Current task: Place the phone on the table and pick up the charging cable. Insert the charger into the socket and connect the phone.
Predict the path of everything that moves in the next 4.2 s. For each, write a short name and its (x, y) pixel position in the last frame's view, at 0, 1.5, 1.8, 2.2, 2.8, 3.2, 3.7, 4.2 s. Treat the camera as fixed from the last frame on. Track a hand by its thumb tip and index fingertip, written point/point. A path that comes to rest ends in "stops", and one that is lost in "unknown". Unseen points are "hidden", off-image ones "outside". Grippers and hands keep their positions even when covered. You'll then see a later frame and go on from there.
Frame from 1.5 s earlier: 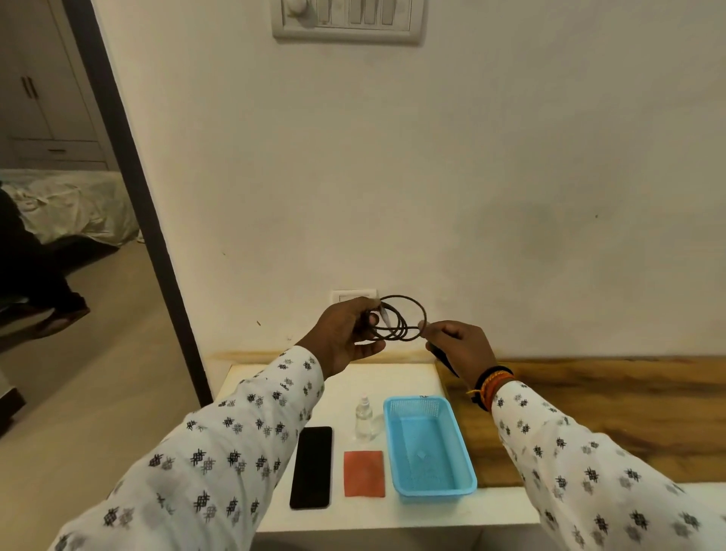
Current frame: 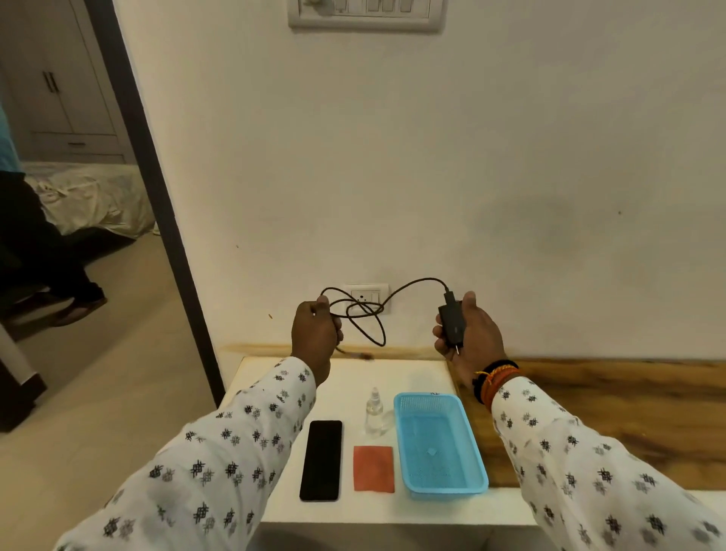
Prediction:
black charger with cable: (451, 322) (492, 300) (449, 294) (421, 280) (392, 283) (366, 292) (360, 310) (357, 307)
left hand: (322, 298)/(330, 308) (245, 324)/(251, 320) (320, 295)/(315, 293) (341, 273)/(357, 289) (349, 310)/(342, 336) (300, 318)/(300, 324) (299, 326)/(302, 322) (304, 330)/(306, 325)
right hand: (468, 292)/(444, 307) (499, 280)/(494, 283) (458, 270)/(450, 274) (416, 275)/(424, 263) (399, 272)/(398, 275) (361, 307)/(367, 299) (362, 325)/(364, 323) (360, 323)/(367, 318)

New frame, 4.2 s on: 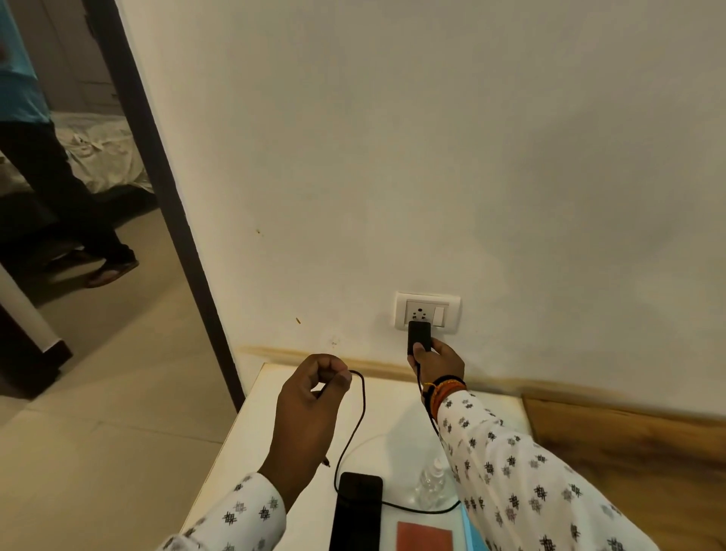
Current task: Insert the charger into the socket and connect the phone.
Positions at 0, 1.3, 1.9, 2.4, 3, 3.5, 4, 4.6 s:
black charger with cable: (420, 335) (419, 330) (439, 386) outside (421, 371) (422, 351) stops
left hand: (343, 376)/(348, 373) (358, 389)/(364, 386) (375, 374)/(371, 353) (74, 424)/(182, 381) (292, 431)/(323, 435) (324, 454)/(341, 471) outside/(335, 525) outside
right hand: (417, 348)/(425, 340) (411, 336)/(431, 331) (411, 412)/(383, 409) (347, 342)/(308, 346) (385, 406)/(373, 360) (390, 486)/(386, 476) (444, 433)/(445, 423) (400, 459)/(386, 439)

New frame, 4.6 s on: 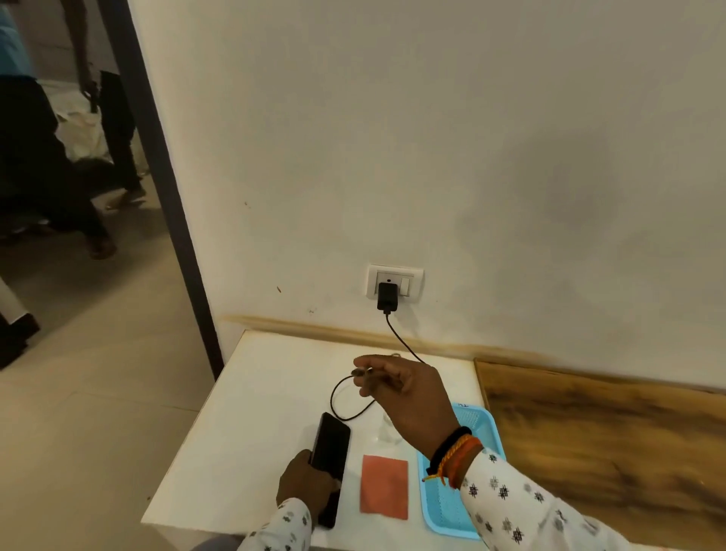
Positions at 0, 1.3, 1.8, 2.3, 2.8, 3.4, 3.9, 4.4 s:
black charger with cable: (387, 298) (386, 312) (387, 314) (387, 312) (389, 308) (389, 305) (385, 301) (386, 295)
black smartphone: (329, 460) (295, 336) (293, 336) (298, 332) (312, 332) (310, 338) (277, 345) (257, 368)
left hand: (338, 489)/(326, 473) (253, 335)/(318, 328) (253, 335)/(312, 325) (257, 331)/(316, 324) (275, 325)/(335, 333) (276, 331)/(331, 334) (264, 353)/(267, 345) (256, 379)/(245, 372)
right hand: (365, 379)/(354, 364) (329, 427)/(317, 437) (332, 422)/(321, 435) (333, 413)/(325, 429) (336, 416)/(326, 433) (334, 414)/(327, 437) (396, 405)/(398, 404) (410, 372)/(408, 359)

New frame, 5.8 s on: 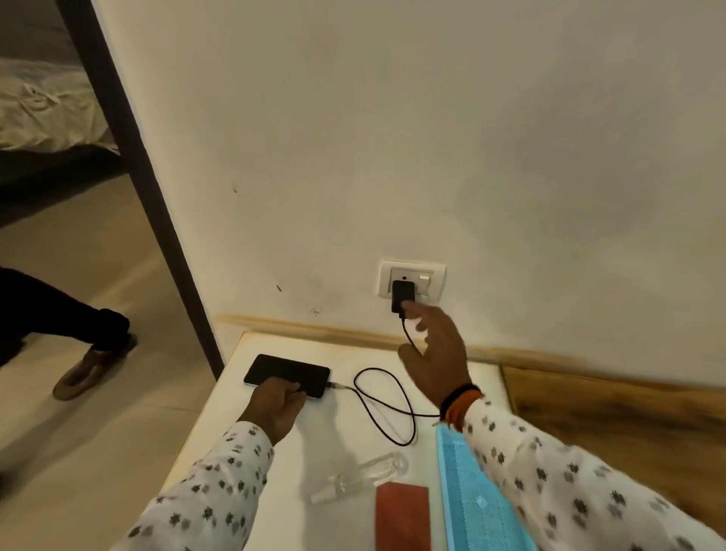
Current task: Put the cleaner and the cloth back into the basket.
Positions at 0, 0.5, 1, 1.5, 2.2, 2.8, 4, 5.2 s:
small clear spray bottle: (365, 476) (356, 491) (393, 473) (401, 455) (464, 426) (510, 447) (505, 453) (505, 453)
orange-red square cloth: (403, 518) (403, 518) (403, 518) (403, 518) (403, 518) (403, 518) (407, 508) (487, 504)
left hand: (296, 390)/(297, 381) (359, 511)/(347, 475) (403, 487)/(397, 450) (399, 472)/(402, 438) (449, 454)/(459, 417) (485, 480)/(498, 445) (392, 515)/(394, 500) (482, 506)/(474, 503)
right hand: (404, 350)/(403, 306) (375, 499)/(360, 468) (385, 485)/(385, 461) (390, 470)/(391, 445) (460, 445)/(467, 418) (503, 466)/(508, 437) (444, 520)/(437, 508) (540, 535)/(541, 535)

